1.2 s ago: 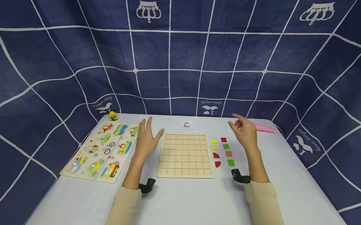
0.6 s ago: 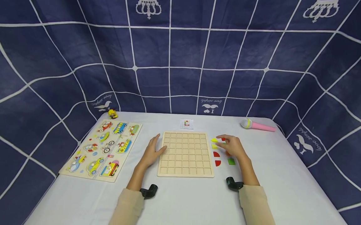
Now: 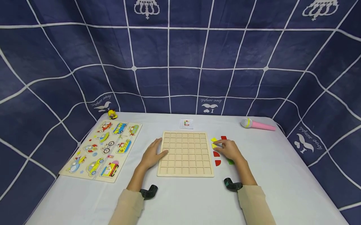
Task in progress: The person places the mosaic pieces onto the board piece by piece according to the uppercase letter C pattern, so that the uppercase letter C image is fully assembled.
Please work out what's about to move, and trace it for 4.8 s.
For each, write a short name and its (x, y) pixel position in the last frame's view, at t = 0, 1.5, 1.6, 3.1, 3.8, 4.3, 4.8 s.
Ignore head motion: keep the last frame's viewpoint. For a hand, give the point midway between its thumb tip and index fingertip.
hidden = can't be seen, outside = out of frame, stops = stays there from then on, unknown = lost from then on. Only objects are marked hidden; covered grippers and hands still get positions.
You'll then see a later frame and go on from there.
yellow quarter-circle tile: (214, 146) (193, 135) (191, 137) (191, 141) stops
red square tile: (224, 137) (224, 137) (224, 137) (224, 137) (224, 139) (220, 134) (196, 131)
right hand: (213, 148) (190, 137) (189, 138) (219, 134) (226, 140) (221, 135) (196, 131)

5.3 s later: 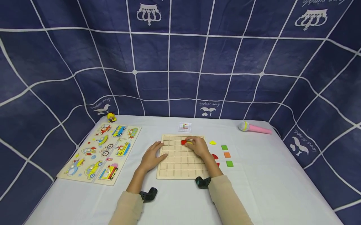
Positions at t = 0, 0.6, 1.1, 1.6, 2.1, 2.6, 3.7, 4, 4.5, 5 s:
yellow quarter-circle tile: (213, 142) (213, 142) (213, 143) (213, 143) (213, 141) (212, 141) (199, 132) (189, 134) (179, 142) (178, 143)
right hand: (183, 143) (183, 143) (203, 139) (213, 143) (213, 144) (212, 142) (199, 134) (189, 135) (177, 142) (178, 144)

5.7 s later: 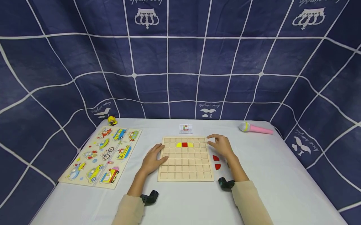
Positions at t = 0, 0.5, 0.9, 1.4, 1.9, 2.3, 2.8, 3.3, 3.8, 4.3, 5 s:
green square tile: (226, 148) (226, 148) (226, 148) (217, 142) (191, 140) (181, 146) (178, 149) stops
green square tile: (231, 165) (231, 165) (231, 165) (231, 165) (231, 165) (231, 165) (231, 165) (231, 165) (231, 165) (230, 164) (220, 158)
right hand: (206, 141) (226, 148) (227, 150) (218, 143) (190, 142) (179, 147) (177, 151) (185, 146) (219, 151) (231, 166) (220, 161)

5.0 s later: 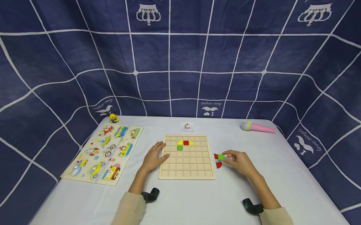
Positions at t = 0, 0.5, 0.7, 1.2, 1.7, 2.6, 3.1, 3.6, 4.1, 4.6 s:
green square tile: (221, 157) (193, 156) (186, 153) (180, 153) stops
right hand: (222, 160) (193, 158) (185, 156) (179, 155) (178, 155) (214, 155) (215, 157) (215, 155) (220, 155) (214, 152)

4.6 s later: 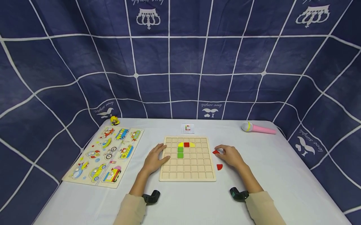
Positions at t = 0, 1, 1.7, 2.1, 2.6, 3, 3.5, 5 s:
red quarter-circle tile: (215, 152) (211, 150) (181, 160) stops
orange square tile: (230, 156) (230, 156) (230, 156) (230, 156) (230, 156) (230, 156) hidden (201, 152)
right hand: (214, 154) (210, 153) (180, 162) (179, 164) (180, 164) (196, 158) (228, 155) (202, 155)

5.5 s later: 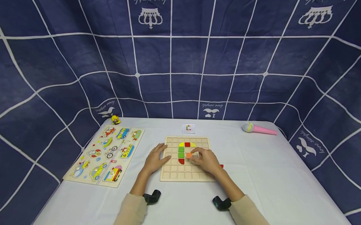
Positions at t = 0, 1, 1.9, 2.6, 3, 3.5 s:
red quarter-circle tile: (222, 166) (222, 166) hidden (221, 167) (220, 166) (211, 156)
right hand: (189, 158) (186, 164) (194, 161) (220, 170) (219, 169) (209, 159)

